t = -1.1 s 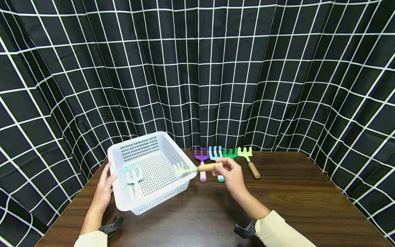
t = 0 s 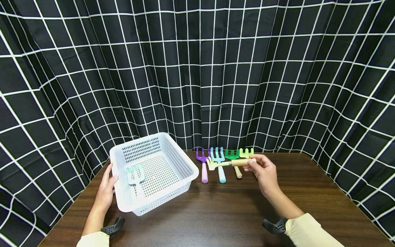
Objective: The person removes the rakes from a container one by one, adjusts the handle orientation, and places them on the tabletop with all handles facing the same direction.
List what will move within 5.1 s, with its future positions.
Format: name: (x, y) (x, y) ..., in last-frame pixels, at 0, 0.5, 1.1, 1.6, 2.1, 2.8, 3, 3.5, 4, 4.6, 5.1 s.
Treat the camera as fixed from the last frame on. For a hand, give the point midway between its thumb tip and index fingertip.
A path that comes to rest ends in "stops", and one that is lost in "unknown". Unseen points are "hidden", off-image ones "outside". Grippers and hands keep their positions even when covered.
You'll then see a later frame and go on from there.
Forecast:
light green rake with wooden handle: (230, 163) (249, 159) (261, 158) (270, 162) stops
right hand: (252, 160) (268, 160) (278, 161) (284, 163) (286, 164) (286, 166) (286, 168) (284, 172) (282, 174) (282, 175) (283, 170)

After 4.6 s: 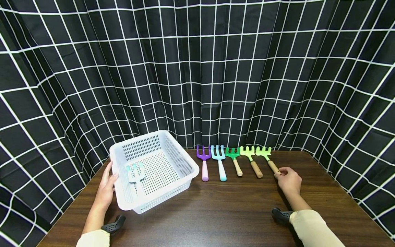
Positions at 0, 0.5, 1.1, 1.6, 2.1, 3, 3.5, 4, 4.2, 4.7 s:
right hand: (283, 173) (284, 169) (273, 162) (255, 162) (237, 160) (208, 162) (196, 167) (188, 170) (183, 170) (173, 169)

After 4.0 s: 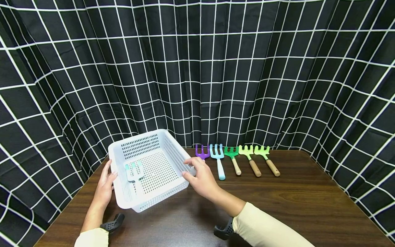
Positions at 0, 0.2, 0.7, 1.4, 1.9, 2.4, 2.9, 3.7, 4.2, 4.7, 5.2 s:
light blue rake with pale handle: (137, 181) (137, 181) (137, 181) (137, 181) (137, 181) (137, 181) (137, 181) (138, 181) (140, 172) (142, 169) (143, 168)
right hand: (187, 169) (182, 169) (173, 167) (160, 168) (148, 168) (141, 179) (139, 189) (139, 193) (141, 178) (148, 168) (151, 158)

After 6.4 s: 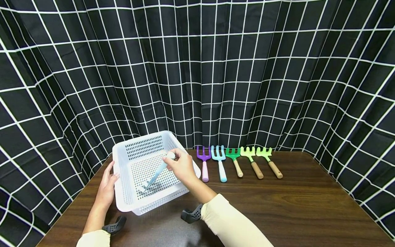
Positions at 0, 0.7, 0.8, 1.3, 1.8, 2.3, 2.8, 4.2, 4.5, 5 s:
light blue rake with pale handle: (157, 174) (173, 171) (177, 170) (190, 170) (200, 165) (219, 157) (240, 157) (279, 158) (289, 159) (294, 162)
right hand: (168, 157) (189, 156) (193, 156) (210, 158) (225, 156) (246, 153) (267, 155) (306, 156) (315, 157) (318, 161)

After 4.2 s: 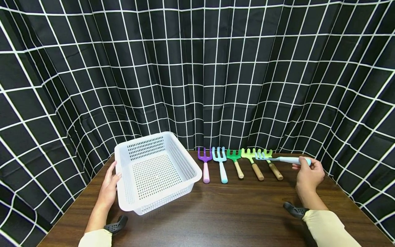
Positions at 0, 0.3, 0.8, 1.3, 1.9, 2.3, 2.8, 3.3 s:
light blue rake with pale handle: (280, 159) (290, 161) (295, 164) (294, 163) (292, 165) stops
right hand: (307, 158) (316, 159) (318, 163) (316, 170) (314, 179) stops

